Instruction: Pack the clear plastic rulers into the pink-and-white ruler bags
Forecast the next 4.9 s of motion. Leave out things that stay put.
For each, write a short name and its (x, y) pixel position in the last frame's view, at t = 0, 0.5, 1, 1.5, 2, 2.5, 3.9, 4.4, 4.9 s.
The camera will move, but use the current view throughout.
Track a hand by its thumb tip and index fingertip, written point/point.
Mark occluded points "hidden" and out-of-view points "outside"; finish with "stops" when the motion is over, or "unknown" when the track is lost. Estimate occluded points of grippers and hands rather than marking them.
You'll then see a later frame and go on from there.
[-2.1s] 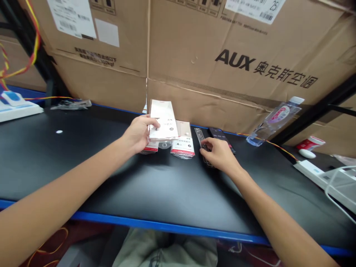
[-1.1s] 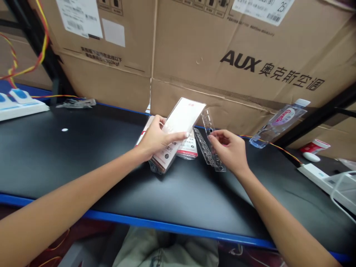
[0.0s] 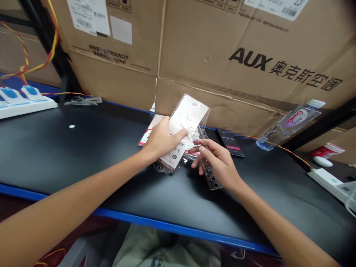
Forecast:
pink-and-white ruler bag: (181, 133) (178, 129) (186, 144) (182, 146) (182, 149) (182, 150) (181, 145) stops
left hand: (187, 131)/(178, 128) (179, 126)/(176, 127) (191, 140)/(189, 136) (188, 138)/(187, 138) (187, 138)/(185, 139) (188, 140)/(188, 138) (185, 138)/(183, 136) (184, 139)/(183, 138) (183, 138)/(184, 139)
right hand: (200, 147)/(195, 144) (195, 150)/(193, 146) (202, 143)/(207, 159) (198, 149)/(198, 151) (197, 148)/(199, 152) (198, 148)/(200, 152) (197, 157)/(195, 145) (193, 155)/(196, 148) (196, 152)/(201, 150)

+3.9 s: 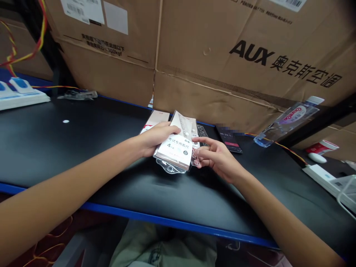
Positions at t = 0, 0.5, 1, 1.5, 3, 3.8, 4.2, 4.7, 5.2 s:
pink-and-white ruler bag: (179, 141) (178, 142) (179, 140) (179, 141) (182, 146) (183, 145) (184, 143) (186, 146) (187, 145)
left hand: (183, 134)/(181, 132) (182, 135)/(181, 134) (181, 134)/(182, 135) (183, 134)/(181, 137) (190, 142)/(182, 133) (186, 134)/(183, 142) (183, 132)/(183, 140) (193, 150)/(189, 136) (191, 140)/(191, 138)
right hand: (195, 153)/(193, 141) (191, 151)/(194, 144) (194, 148)/(199, 146) (197, 146)/(203, 146) (189, 168)/(193, 156) (189, 166)/(194, 156) (192, 162)/(196, 154) (192, 164)/(197, 156) (196, 160)/(200, 155)

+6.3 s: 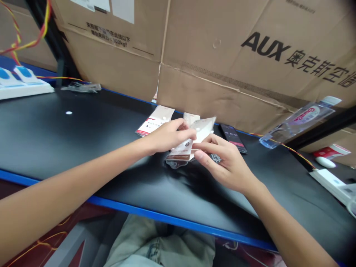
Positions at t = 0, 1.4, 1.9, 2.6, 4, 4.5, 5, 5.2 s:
pink-and-white ruler bag: (192, 139) (200, 136) (214, 129) (191, 130) (194, 132) stops
clear plastic stencil ruler: hidden (194, 126) (208, 119) hidden hidden hidden hidden hidden
pink-and-white ruler bag: (156, 121) (156, 121) (156, 121) (156, 121) (156, 121) (161, 123) (164, 123) (164, 123)
clear plastic stencil ruler: hidden hidden hidden (210, 142) (210, 134) (214, 133) (211, 136) (209, 137)
left hand: (195, 135)/(192, 134) (201, 146)/(203, 133) (206, 152)/(208, 146) (194, 142)/(185, 139) (174, 126)/(173, 120) (162, 124)/(165, 120) (166, 126)/(172, 126) (173, 129)/(170, 125)
right hand: (196, 156)/(189, 152) (208, 137)/(201, 132) (223, 126)/(218, 130) (210, 148)/(208, 144) (216, 140)/(218, 127) (218, 138)/(216, 129) (214, 139)/(212, 133) (212, 137)/(211, 134)

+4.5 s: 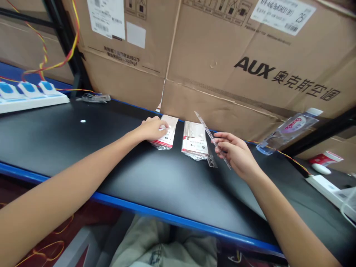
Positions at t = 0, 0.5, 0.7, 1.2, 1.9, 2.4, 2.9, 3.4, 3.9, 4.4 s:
pink-and-white ruler bag: (166, 131) (170, 131) (169, 131) (169, 131) (167, 134) (193, 140) (199, 137) (202, 144) (204, 143) (206, 142)
clear plastic stencil ruler: (213, 140) (210, 142) (208, 144) (209, 144) (211, 139) (217, 135) (223, 139) (233, 134) (229, 137) (222, 137)
left hand: (166, 132)/(168, 128) (170, 133)/(175, 134) (176, 136)/(173, 132) (173, 133)/(174, 124) (174, 137)/(172, 121) (197, 150)/(203, 136) (199, 151)/(204, 140) (202, 145)/(199, 134) (200, 146)/(202, 142) (201, 150)/(201, 148)
right hand: (217, 145)/(215, 136) (213, 145)/(211, 140) (211, 143)/(211, 141) (211, 142)/(210, 142) (214, 137)/(205, 145) (207, 143)/(208, 151) (204, 146)/(206, 150) (209, 143)/(211, 145) (208, 147)/(212, 149) (206, 149)/(208, 150)

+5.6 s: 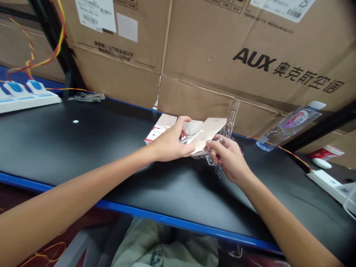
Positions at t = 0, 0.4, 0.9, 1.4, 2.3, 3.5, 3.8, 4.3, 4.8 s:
pink-and-white ruler bag: (199, 138) (186, 126) (183, 120) (189, 130) (195, 139) (198, 146) (199, 148) (194, 144) (184, 138)
clear plastic stencil ruler: (226, 137) (213, 152) (215, 166) (210, 174) (211, 155) (203, 154) (204, 154) hidden hidden
left hand: (192, 148)/(192, 123) (186, 134)/(180, 118) (182, 136)/(178, 114) (186, 146)/(186, 121) (194, 157)/(195, 131) (191, 167)/(204, 139) (191, 172)/(208, 142) (198, 169)/(205, 136) (191, 135)/(188, 124)
right hand: (207, 140)/(210, 144) (206, 139)/(197, 145) (198, 150)/(198, 150) (199, 152)/(191, 138) (206, 140)/(207, 134) (205, 145)/(206, 143) (206, 144)/(208, 141) (204, 145)/(205, 142) (225, 136)/(227, 134)

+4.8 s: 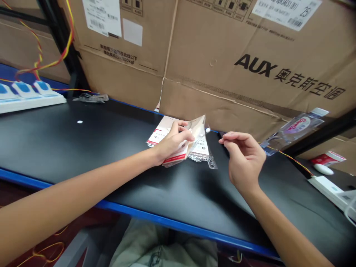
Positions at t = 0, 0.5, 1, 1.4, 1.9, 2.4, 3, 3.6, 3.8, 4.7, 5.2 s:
pink-and-white ruler bag: (185, 141) (191, 147) (188, 157) (187, 160) (194, 154) (193, 155) (198, 157) (203, 153) (205, 153) (203, 154) (198, 158)
clear plastic stencil ruler: hidden hidden hidden hidden hidden (194, 145) (196, 144) (203, 142) (205, 142) (203, 142) (200, 144)
left hand: (193, 138)/(190, 127) (189, 139)/(206, 134) (198, 154)/(203, 140) (196, 159)/(201, 144) (207, 150)/(201, 144) (201, 147)/(191, 137) (208, 151)/(205, 148) (210, 156)/(206, 158) (210, 157)/(208, 158) (209, 159)/(206, 159) (206, 158)/(201, 159)
right hand: (226, 140)/(228, 138) (214, 144)/(213, 139) (207, 151)/(207, 144) (205, 151)/(204, 145) (208, 147)/(200, 150) (203, 157)/(198, 153) (201, 158)/(196, 149) (205, 154)/(199, 145) (207, 154)/(200, 145) (207, 155)/(198, 147) (205, 158)/(196, 150)

